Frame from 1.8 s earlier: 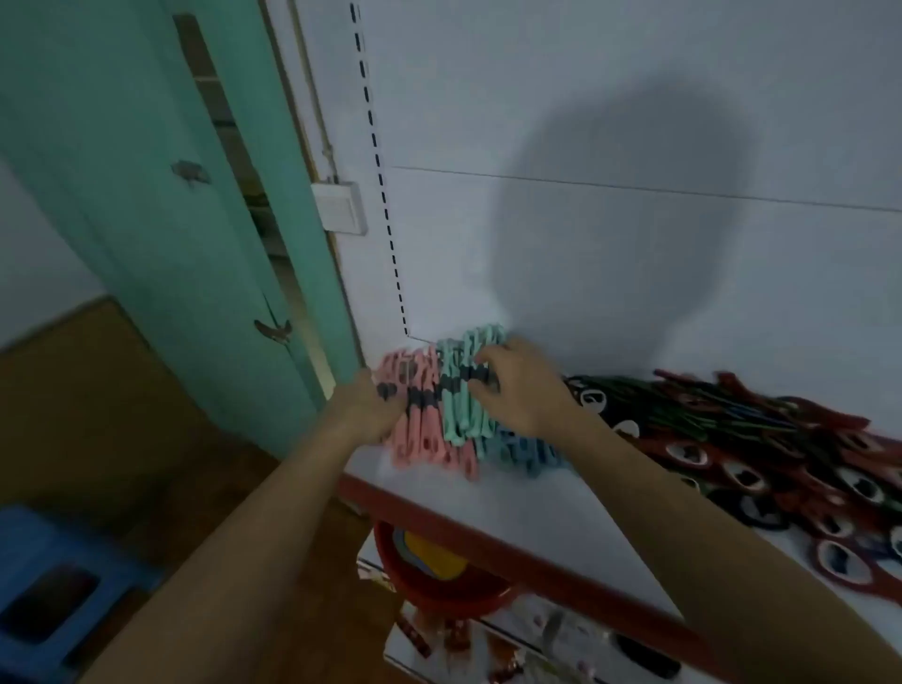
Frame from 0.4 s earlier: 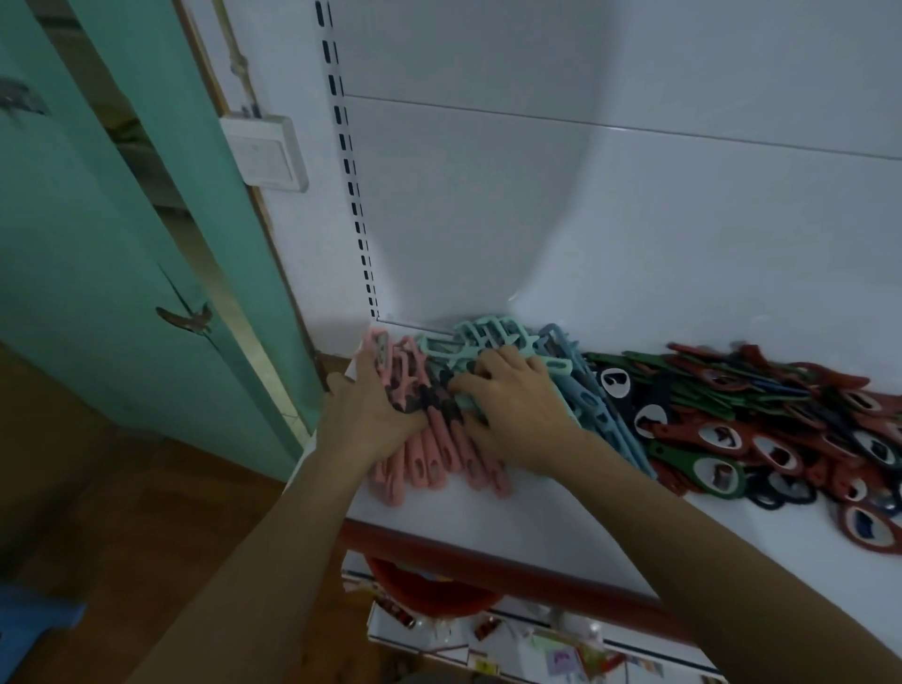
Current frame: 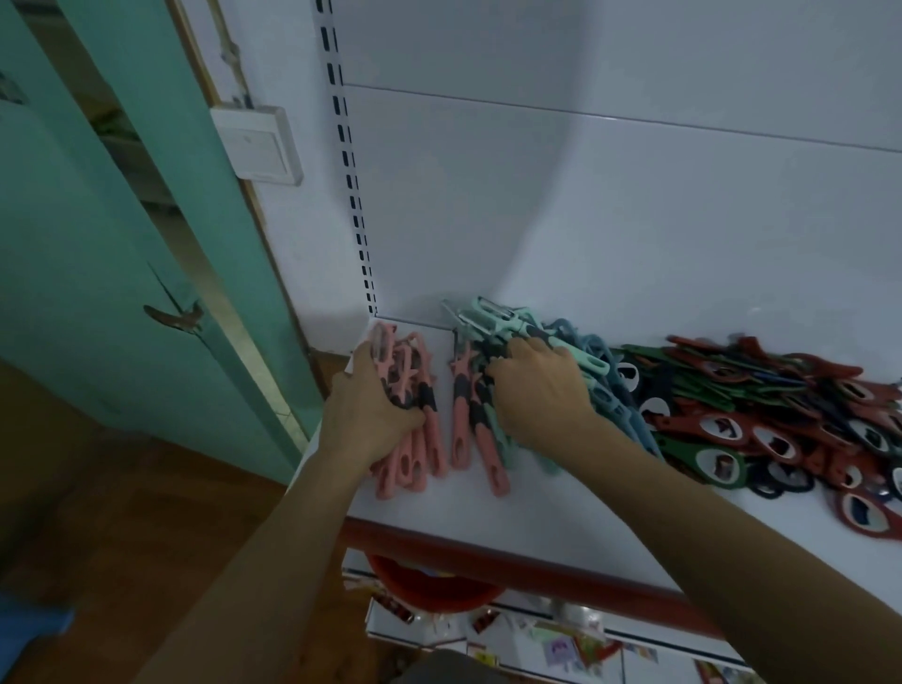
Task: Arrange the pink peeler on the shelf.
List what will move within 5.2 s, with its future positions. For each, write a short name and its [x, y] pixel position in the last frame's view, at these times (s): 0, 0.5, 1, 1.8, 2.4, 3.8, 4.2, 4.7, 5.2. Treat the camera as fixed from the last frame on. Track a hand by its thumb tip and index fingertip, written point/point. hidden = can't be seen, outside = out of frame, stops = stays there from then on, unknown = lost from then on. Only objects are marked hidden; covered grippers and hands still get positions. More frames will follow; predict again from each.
bunch of pink peelers: [406, 406] [399, 403] [398, 404] [363, 399] [375, 358] [450, 379] [699, 398] outside outside
bunch of pink peelers: [472, 412] [443, 399] [468, 390] [392, 386] [411, 344] [726, 384] outside outside outside
pile of mint green peelers: [524, 346] [517, 375] [517, 375] [517, 375] [517, 375] [517, 375] [517, 375] hidden hidden
left hand: [436, 411]/[384, 355] [411, 411]/[382, 357] [408, 407]/[383, 357] [368, 398]/[363, 370] [399, 357]/[376, 326] [556, 403]/[543, 360] [869, 429]/[867, 398] outside outside
right hand: [502, 382]/[499, 382] [442, 403]/[467, 395] [461, 397]/[476, 390] [385, 415]/[415, 397] [396, 385]/[398, 387] [682, 430]/[702, 435] [891, 473]/outside outside outside

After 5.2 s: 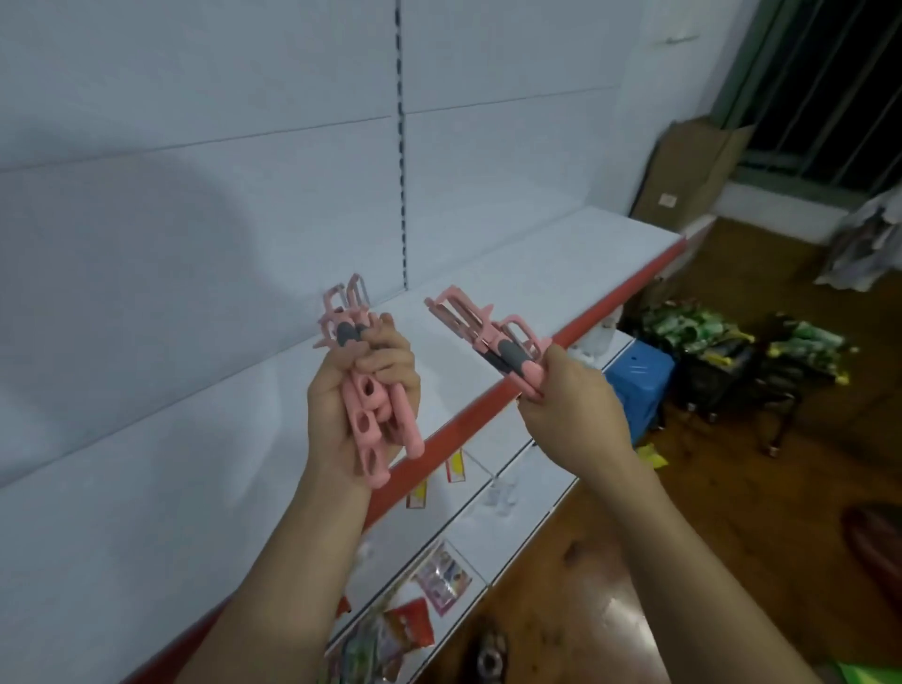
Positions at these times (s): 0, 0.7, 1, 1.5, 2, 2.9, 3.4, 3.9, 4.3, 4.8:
bunch of pink peelers: [366, 378] [458, 278] [462, 271] [478, 257] stops
bunch of pink peelers: [500, 350] [571, 243] [555, 219] [585, 193] [597, 181] [574, 204] stops
pink peeler with gray grip: hidden hidden hidden hidden [614, 176] [604, 216] [604, 217] [609, 214] [610, 214] [614, 204]
left hand: [387, 351]/[394, 330] [476, 285]/[466, 261] [521, 229]/[490, 218] [600, 189]/[592, 193] [612, 184]/[607, 183] [589, 207]/[587, 208] [587, 207]/[585, 214] [585, 206]/[585, 213] [586, 206]/[583, 211] [591, 205]/[583, 206]
right hand: [527, 384]/[542, 378] [592, 266]/[596, 261] [571, 242]/[574, 238] [599, 200]/[596, 205] [622, 181]/[612, 195] [615, 216]/[610, 212] [614, 219]/[611, 218] [620, 217]/[615, 217] [621, 217]/[615, 215] [617, 201]/[617, 198]

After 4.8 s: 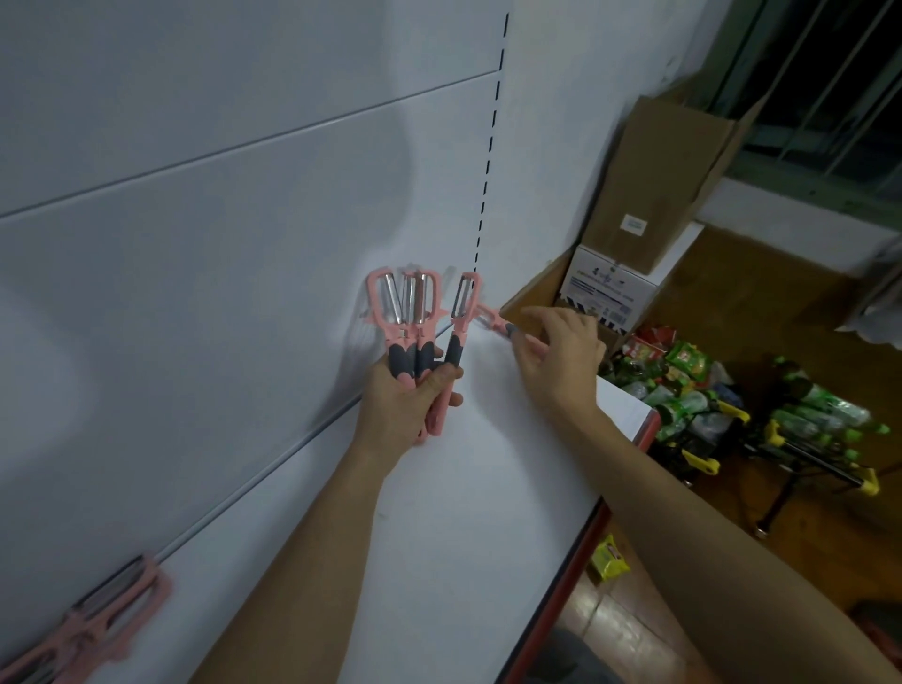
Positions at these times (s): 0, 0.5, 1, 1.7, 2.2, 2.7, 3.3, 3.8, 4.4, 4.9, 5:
pink peeler with gray grip: [454, 350] [510, 328] [514, 328] [505, 338] [511, 335] hidden hidden [505, 333] stops
pink peeler with gray grip: hidden hidden hidden hidden [438, 350] [478, 341] [506, 337] [501, 345] hidden hidden hidden
pink peeler with gray grip: hidden hidden hidden hidden hidden hidden hidden hidden [450, 341] [500, 335] [503, 335]
left hand: [450, 365]/[437, 358] [436, 353]/[433, 372] [435, 355]/[432, 359] [437, 355]/[434, 359] [443, 365]/[447, 357] [426, 346]/[443, 344] [434, 356]/[447, 337] [433, 358]/[446, 335] [447, 356]/[452, 351] [438, 353]/[449, 336] [428, 348]/[446, 337]
right hand: [518, 331]/[520, 318] [501, 330]/[489, 325] [517, 332]/[517, 322] [514, 346]/[504, 334] [501, 333]/[501, 322] [490, 320]/[473, 330] [511, 347]/[507, 335] [508, 356]/[499, 345] [461, 343]/[451, 341] [497, 338]/[492, 326] [499, 347]/[497, 311]

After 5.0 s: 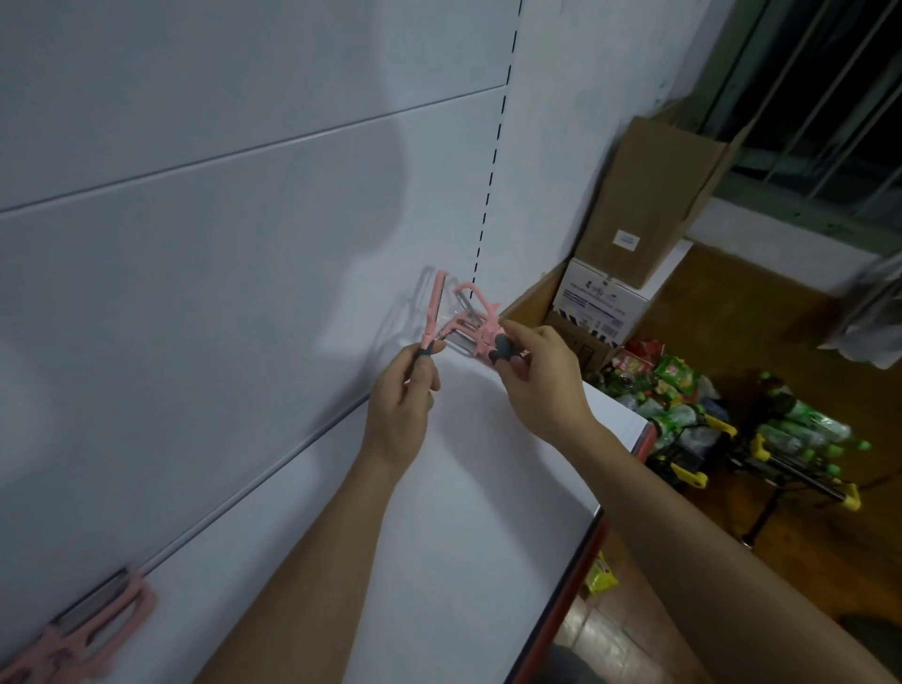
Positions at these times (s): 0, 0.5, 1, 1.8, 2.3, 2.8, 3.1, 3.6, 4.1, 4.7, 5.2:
bunch of pink peelers: [77, 635] [77, 635] [77, 635] [77, 635] [77, 635] [77, 635] [77, 635] [77, 635] [77, 635] outside outside
pink peeler with gray grip: [503, 346] [487, 357] [486, 363] hidden hidden hidden hidden hidden hidden [486, 363] [486, 363]
pink peeler with gray grip: [423, 353] [421, 355] [420, 354] [455, 355] [496, 351] [482, 368] [482, 370] [481, 374] stops
left hand: [428, 357]/[446, 346] [422, 367]/[444, 354] [420, 368]/[444, 345] [443, 370]/[454, 350] [422, 401]/[429, 387] [423, 404]/[433, 379] [449, 408]/[438, 360] [454, 413]/[446, 370] [376, 458]/[366, 406] outside outside/[88, 655]
right hand: [499, 357]/[497, 322] [496, 371]/[495, 359] [494, 374]/[491, 368] [465, 342]/[456, 352] [489, 362]/[496, 333] [490, 377]/[481, 368] [489, 380]/[483, 368] [487, 385]/[480, 374] [420, 400]/[415, 370] [129, 653]/[115, 631] [210, 513]/[202, 512]

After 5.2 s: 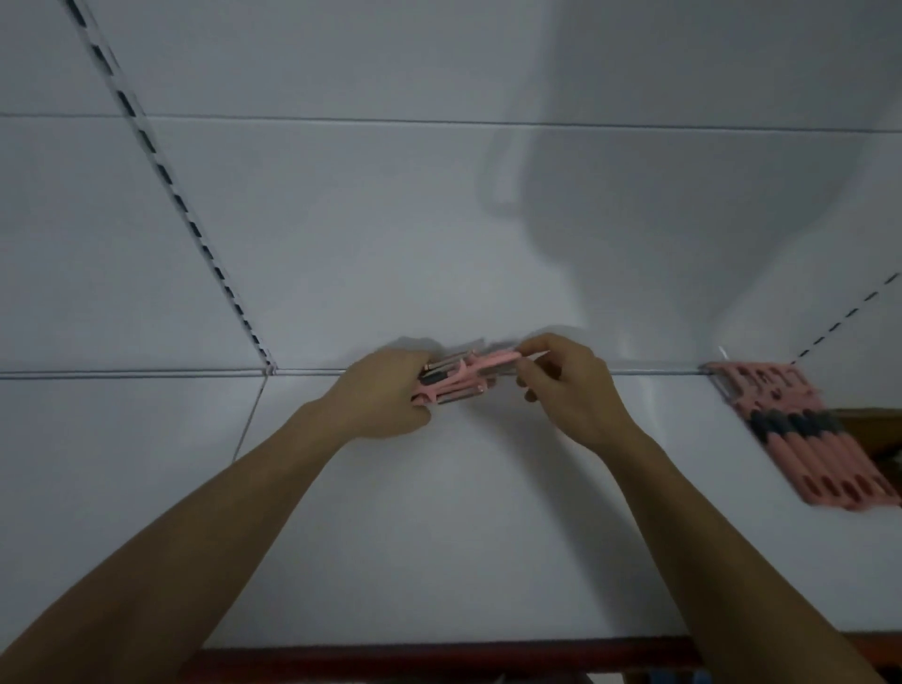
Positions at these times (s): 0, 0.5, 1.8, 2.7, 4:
bunch of pink peelers: [440, 381] [628, 334] [675, 344] [682, 348] [661, 343]
pink peeler with gray grip: hidden [665, 352] [753, 416] [748, 419] hidden
left hand: [423, 405]/[431, 384] [654, 363]/[660, 345] [684, 383]/[676, 372] [687, 382]/[678, 379] [686, 374]/[679, 351]
right hand: [520, 359]/[516, 356] [663, 346]/[658, 339] [751, 422]/[753, 406] [748, 424]/[745, 412] [734, 389]/[739, 386]

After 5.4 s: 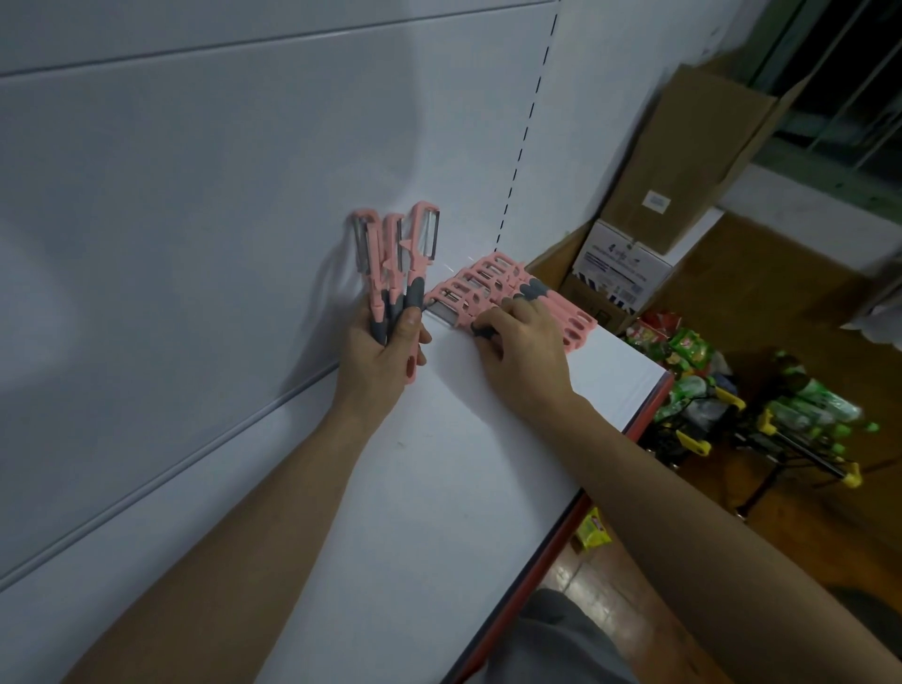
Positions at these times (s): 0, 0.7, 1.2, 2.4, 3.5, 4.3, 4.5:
bunch of pink peelers: [395, 293] [386, 297] [402, 292] [428, 312] [393, 294] [390, 286] [405, 291]
pink peeler with gray grip: [414, 292] [496, 283] [472, 330] hidden hidden hidden hidden
pink peeler with gray grip: hidden hidden hidden [455, 317] [469, 344] [465, 342] hidden
left hand: [409, 310]/[410, 317] [416, 316]/[415, 310] [420, 311]/[421, 289] [448, 326]/[453, 323] [410, 314]/[418, 306] [409, 308]/[405, 303] [420, 307]/[421, 312]
right hand: [481, 329]/[479, 321] [497, 271]/[480, 266] [478, 338]/[473, 324] [460, 322]/[455, 328] [468, 346]/[467, 335] [460, 343]/[462, 336] [456, 308]/[452, 306]

